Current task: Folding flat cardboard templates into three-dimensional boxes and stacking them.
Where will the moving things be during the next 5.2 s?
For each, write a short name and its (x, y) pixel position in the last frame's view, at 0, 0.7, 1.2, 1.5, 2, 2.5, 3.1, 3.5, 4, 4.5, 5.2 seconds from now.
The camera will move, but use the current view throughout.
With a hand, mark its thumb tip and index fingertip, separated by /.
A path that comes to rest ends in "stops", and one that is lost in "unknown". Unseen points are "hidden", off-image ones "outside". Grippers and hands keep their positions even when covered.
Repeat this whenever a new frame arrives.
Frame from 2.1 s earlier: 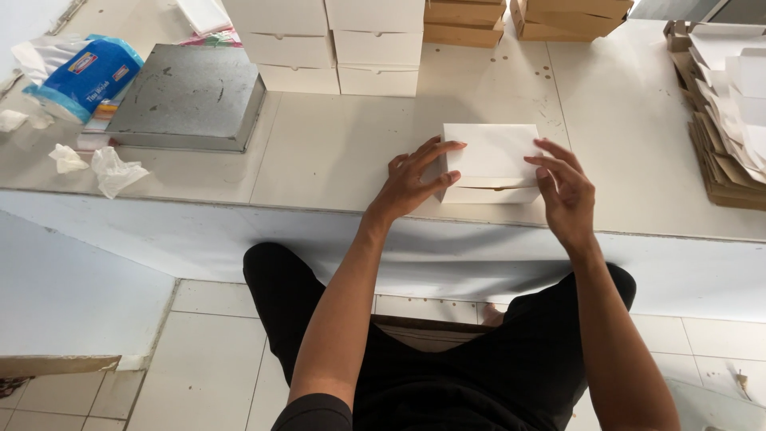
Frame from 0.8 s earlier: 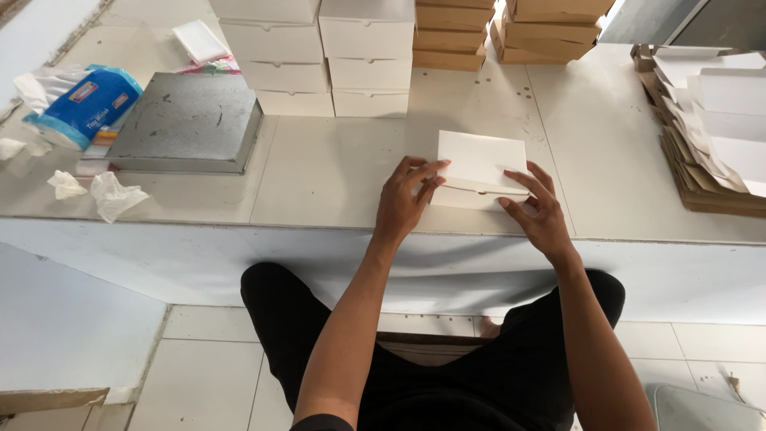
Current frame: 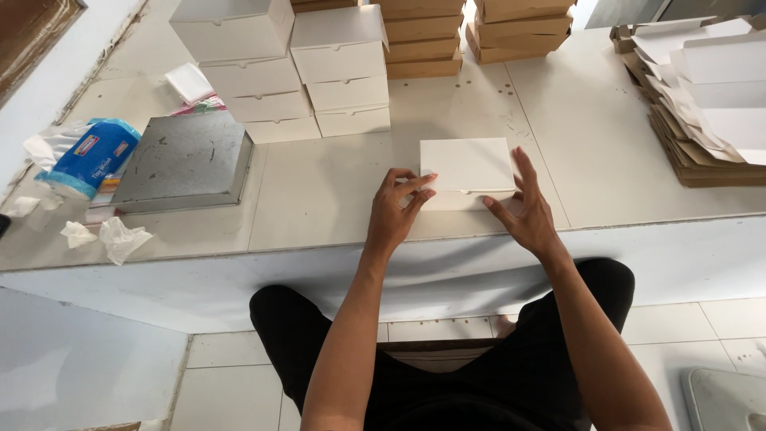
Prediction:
white cardboard box: (467, 172) (464, 173) (463, 176) (467, 172) (358, 6) (334, 8) (329, 13) stops
white cardboard box template: (722, 90) (722, 90) (722, 90) (722, 90) (722, 90) (722, 90) (722, 90) (761, 101) outside (511, 166) (486, 189)
left hand: (433, 191)/(434, 176) (427, 176)/(433, 163) (435, 180)/(429, 165) (405, 175)/(404, 155) (405, 175)/(411, 167) (397, 173)/(409, 168) (403, 181)/(413, 173) (413, 184)/(421, 181) (419, 186)/(426, 186) (413, 186)/(417, 182) (426, 186)/(424, 178)
right hand: (482, 198)/(517, 148) (473, 220)/(480, 171) (470, 216)/(478, 172) (486, 205)/(496, 165) (391, 6)/outside (355, 13)/outside (591, 116)/(591, 101) (712, 147)/(740, 135) outside (453, 251)/(450, 235) (485, 207)/(479, 187)

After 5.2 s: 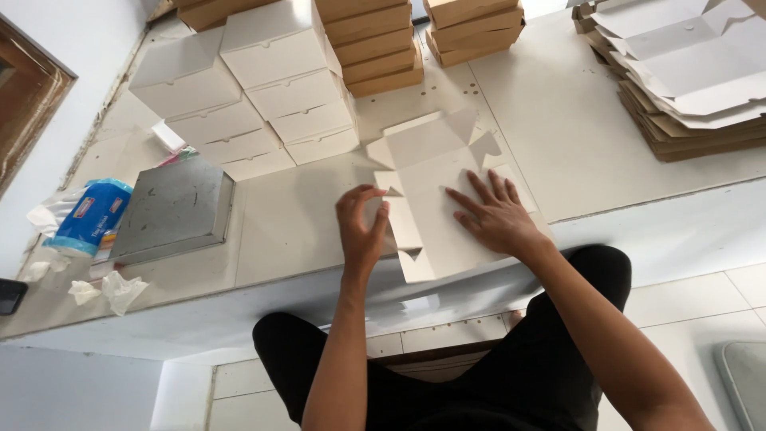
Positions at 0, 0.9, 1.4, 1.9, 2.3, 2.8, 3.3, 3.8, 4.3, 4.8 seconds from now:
white cardboard box template: (449, 201) (406, 232) (395, 222) (385, 226) (377, 227) (406, 216) (420, 212) (430, 208) (419, 206) (416, 209)
left hand: (388, 207)/(386, 199) (412, 226)/(391, 197) (381, 217)/(359, 191) (378, 213)/(364, 188) (378, 212)/(362, 189) (380, 213)/(362, 190) (346, 271)/(340, 245) (333, 236)/(316, 228) (348, 247)/(327, 225) (346, 223)/(329, 206)
right hand: (455, 217)/(450, 197) (444, 208)/(437, 186) (424, 200)/(422, 176) (431, 236)/(420, 215) (450, 263)/(453, 256) (398, 217)/(390, 198) (404, 213)/(394, 188) stops

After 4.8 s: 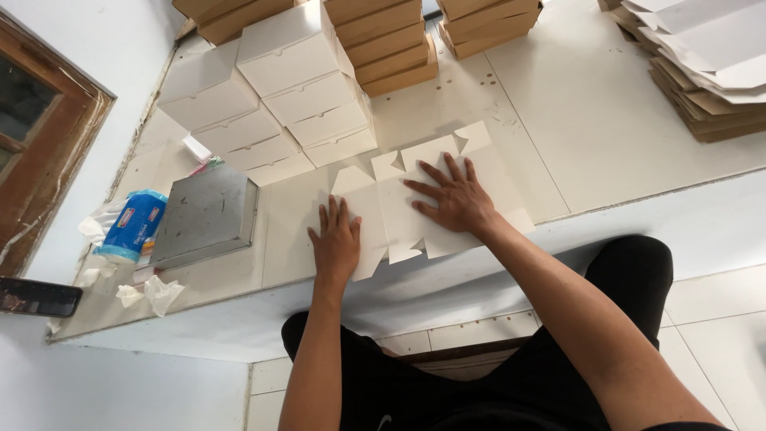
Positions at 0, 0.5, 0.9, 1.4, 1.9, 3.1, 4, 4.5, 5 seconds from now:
white cardboard box template: (425, 201) (429, 198) (423, 199) (399, 210) (410, 203) (427, 193) (417, 199) (412, 202) (439, 242)
left hand: (360, 218)/(344, 202) (404, 236)/(400, 225) (393, 206)/(383, 185) (388, 205)/(379, 185) (386, 206)/(378, 187) (366, 186)/(376, 170) (372, 240)/(370, 201) (384, 245)/(375, 226) (417, 232)/(409, 208)
right hand: (414, 203)/(408, 184) (416, 203)/(410, 185) (489, 164)/(495, 140) (424, 219)/(420, 191) (504, 183)/(486, 166) (437, 196)/(430, 173) (434, 194)/(428, 173) (432, 195)/(428, 174) (467, 240)/(479, 243)

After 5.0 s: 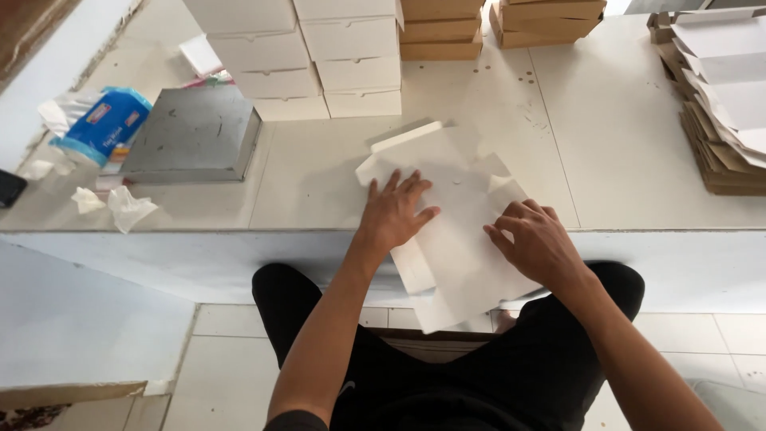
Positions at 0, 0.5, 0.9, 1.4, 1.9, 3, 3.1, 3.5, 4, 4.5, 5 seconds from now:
white cardboard box template: (452, 225) (458, 177) (458, 175) (461, 177) (462, 160) (458, 167) (460, 167) (457, 156) (451, 156) (441, 156) (444, 152)
left hand: (433, 209)/(428, 183) (467, 215)/(471, 181) (468, 207)/(473, 181) (525, 179)/(504, 190) (510, 179)/(500, 185) (504, 184)/(499, 193) (507, 185)/(500, 194) (507, 182)/(504, 191) (493, 177)/(487, 176) (435, 234)/(438, 215) (429, 215)/(437, 207)
right hand: (485, 229)/(492, 235) (478, 204)/(475, 184) (519, 176)/(524, 159) (528, 140)/(533, 131) (523, 149)/(520, 139) (540, 231)/(543, 232) (529, 244)/(532, 239) (523, 196)/(519, 201) (509, 180)/(514, 182) (494, 125)/(492, 122) (485, 233)/(483, 216)

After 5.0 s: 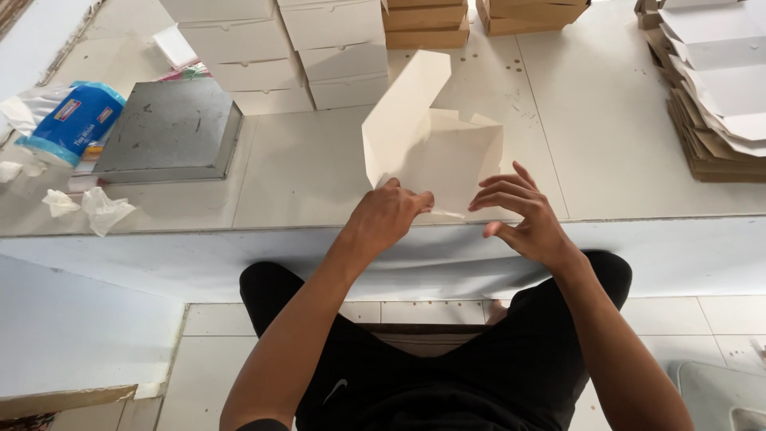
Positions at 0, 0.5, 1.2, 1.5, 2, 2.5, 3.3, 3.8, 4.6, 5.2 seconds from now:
white cardboard box template: (431, 146) (434, 143) (430, 132) (421, 129) (423, 128) (431, 126) (448, 136) (449, 134) (448, 136) (467, 127)
left hand: (417, 210)/(425, 203) (423, 192)/(423, 194) (409, 207)/(430, 183) (398, 186)/(406, 178) (422, 179)/(428, 167) (444, 196)/(449, 176) (408, 171)/(418, 142) (407, 163)/(403, 146) (395, 158)/(398, 145) (413, 173)/(411, 153)
right hand: (473, 229)/(471, 211) (486, 201)/(484, 203) (466, 187)/(457, 181) (467, 187)/(455, 180) (466, 187)/(453, 179) (467, 183)/(458, 167) (500, 168)/(497, 128) (488, 165)/(486, 146) (490, 168)/(483, 148) (460, 185)/(470, 160)

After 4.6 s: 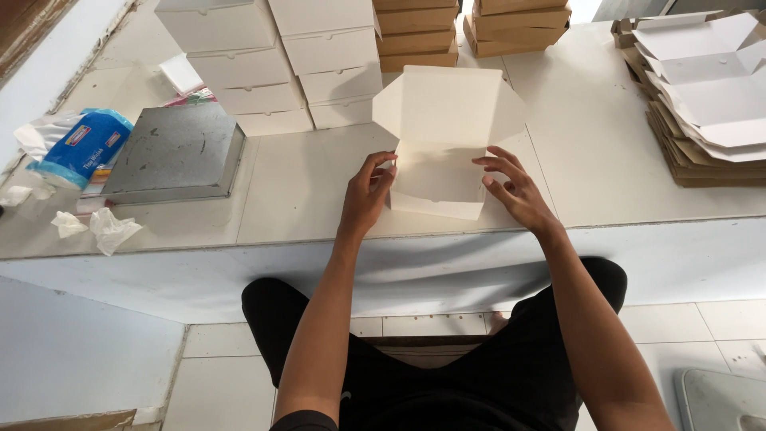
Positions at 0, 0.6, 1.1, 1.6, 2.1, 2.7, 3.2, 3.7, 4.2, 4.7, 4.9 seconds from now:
white cardboard box template: (443, 148) (460, 140) (448, 139) (430, 147) (427, 149) (423, 167) (433, 167) (438, 161) (434, 158) (429, 161) (434, 164)
left hand: (393, 169)/(396, 157) (411, 183)/(408, 165) (407, 184)/(409, 183) (408, 184)/(406, 182) (381, 175)/(373, 155) (359, 160)/(362, 149) (393, 205)/(386, 143) (421, 206)/(381, 134) (419, 208)/(381, 136) (411, 214)/(402, 153) (413, 213)/(403, 149)
right hand: (484, 177)/(476, 158) (456, 195)/(464, 171) (481, 178)/(525, 144) (423, 191)/(419, 161) (429, 185)/(421, 169) (418, 200)/(444, 187) (437, 189)/(443, 169) (409, 183)/(412, 162) (409, 172)/(408, 156) (443, 172)/(437, 161) (445, 179)/(442, 159)

